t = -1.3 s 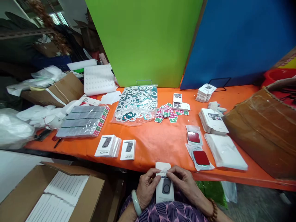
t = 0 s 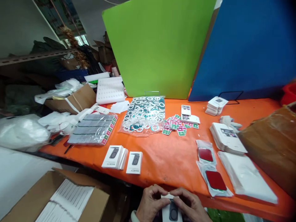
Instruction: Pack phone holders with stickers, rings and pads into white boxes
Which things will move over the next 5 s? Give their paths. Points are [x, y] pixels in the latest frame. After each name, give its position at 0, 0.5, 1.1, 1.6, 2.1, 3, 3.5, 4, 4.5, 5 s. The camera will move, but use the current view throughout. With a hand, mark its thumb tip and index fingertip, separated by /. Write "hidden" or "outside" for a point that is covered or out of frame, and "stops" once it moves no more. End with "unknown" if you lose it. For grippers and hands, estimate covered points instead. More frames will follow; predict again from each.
white phone holder box: [172, 211] [152, 168] [137, 155] [134, 158] stops
white phone holder box: [190, 118] [190, 118] [187, 116] [173, 169] [169, 177] [170, 183] [170, 189] [172, 194] [176, 205] [177, 206]
red phone holder in clear bag: [205, 154] [205, 154] [205, 154] [205, 154] [205, 154] [178, 152] [169, 162] [173, 170] [183, 186] [181, 184]
left hand: [170, 201]/[168, 197] [155, 170]/[150, 154] [140, 154]/[136, 145] [177, 173]/[175, 161] [162, 165]/[170, 176] [158, 166]/[176, 182] [157, 169]/[178, 186] [160, 175]/[180, 187] [163, 179]/[186, 207] [166, 187]/[187, 200]
right hand: [174, 199]/[172, 200] [165, 154]/[162, 148] [189, 121]/[189, 113] [180, 164]/[175, 156] [202, 141]/[206, 143] [181, 147]/[176, 140] [171, 157]/[165, 151] [177, 170]/[170, 161] [177, 183]/[174, 183] [183, 179]/[177, 174]

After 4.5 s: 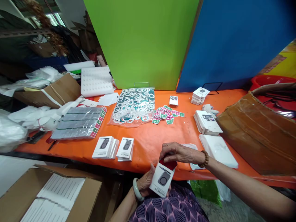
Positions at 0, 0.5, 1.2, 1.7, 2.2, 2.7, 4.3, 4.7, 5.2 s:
white phone holder box: [162, 179] [163, 180] [162, 180] [161, 185] [160, 188] [161, 187] hidden [124, 146] [124, 146]
white phone holder box: [173, 101] [173, 101] [173, 101] [173, 101] [173, 101] [173, 101] [171, 98] [163, 147] [163, 169]
left hand: [152, 161]/[171, 180] [154, 167]/[173, 175] [164, 180]/[159, 166] [158, 177]/[157, 171] [159, 172]/[156, 170] [158, 170]/[156, 171] unknown
right hand: [163, 162]/[161, 163] [169, 158]/[164, 155] [167, 169]/[165, 165] [164, 177]/[162, 172] [162, 173]/[161, 171] [161, 170]/[163, 173] [173, 99]/[170, 101] [166, 134]/[168, 138] [195, 150]/[191, 143]

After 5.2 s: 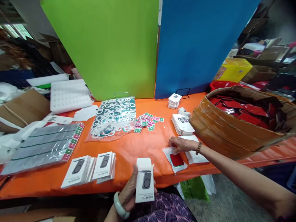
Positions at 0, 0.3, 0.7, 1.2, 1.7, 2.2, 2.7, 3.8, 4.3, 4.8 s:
white phone holder box: [145, 182] [145, 182] [146, 183] [150, 187] [147, 195] [144, 199] [143, 198] [142, 206] [141, 208] [129, 196]
red phone holder in clear bag: [176, 159] [176, 160] [177, 163] [161, 159] [151, 173] hidden hidden hidden hidden hidden
left hand: [138, 164]/[154, 175] [139, 163]/[153, 174] [140, 164]/[154, 176] [144, 167]/[156, 178] [138, 174]/[157, 185] [143, 187]/[153, 186] [143, 191]/[141, 185] [145, 189]/[144, 189] [145, 194]/[144, 195] [130, 194]/[124, 185]
right hand: [175, 154]/[172, 148] [178, 161]/[174, 153] [178, 164]/[174, 154] [159, 158]/[160, 153] [149, 173]/[149, 168] [147, 192]/[150, 190] [152, 189]/[152, 182] [149, 192]/[148, 193] [147, 190]/[148, 192] [137, 172]/[138, 164]

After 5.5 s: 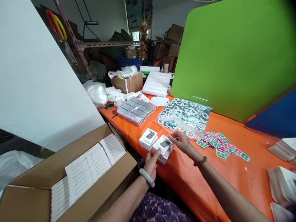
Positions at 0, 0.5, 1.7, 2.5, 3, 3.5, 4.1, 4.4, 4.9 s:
white phone holder box: [163, 146] [170, 150] hidden hidden hidden hidden hidden hidden hidden
second stack of white boxes: [163, 150] [169, 153] [187, 162] [184, 163] [178, 160] [105, 164] [42, 218] [42, 218] [53, 219]
right hand: [169, 137]/[171, 138] [177, 144]/[170, 145] [208, 156]/[189, 146] [192, 180]/[180, 150] unknown

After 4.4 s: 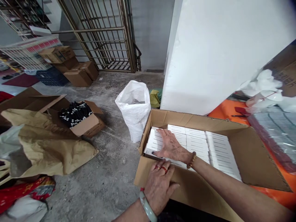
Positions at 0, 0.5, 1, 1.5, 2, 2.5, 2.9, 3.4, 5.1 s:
stack of white boxes: outside outside outside outside outside outside outside outside [256, 187]
second stack of white boxes: [155, 143] [154, 147] [159, 142] [162, 145] [157, 146] stops
left hand: [179, 186]/[176, 167] [161, 172]/[164, 166] [168, 140]/[164, 135] [168, 140]/[161, 137] outside outside outside outside [259, 206]/[235, 144]
right hand: [155, 154]/[155, 131] [153, 160]/[154, 137] [155, 157]/[151, 142] [212, 184]/[205, 168] unknown

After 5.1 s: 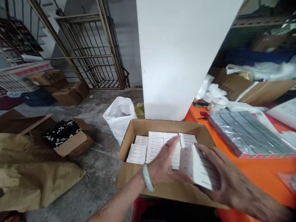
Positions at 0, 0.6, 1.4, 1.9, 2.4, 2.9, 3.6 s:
stack of white boxes: [199, 166] [138, 134] [138, 136] [140, 137] [139, 139] [140, 136] [140, 136]
left hand: [190, 174]/[179, 137] [147, 157]/[143, 146] stops
right hand: [190, 172]/[190, 142] [139, 142]/[139, 123] [138, 144]/[136, 126] [140, 145]/[137, 128] [137, 146]/[137, 131] [139, 141]/[138, 133] [147, 150]/[147, 140]

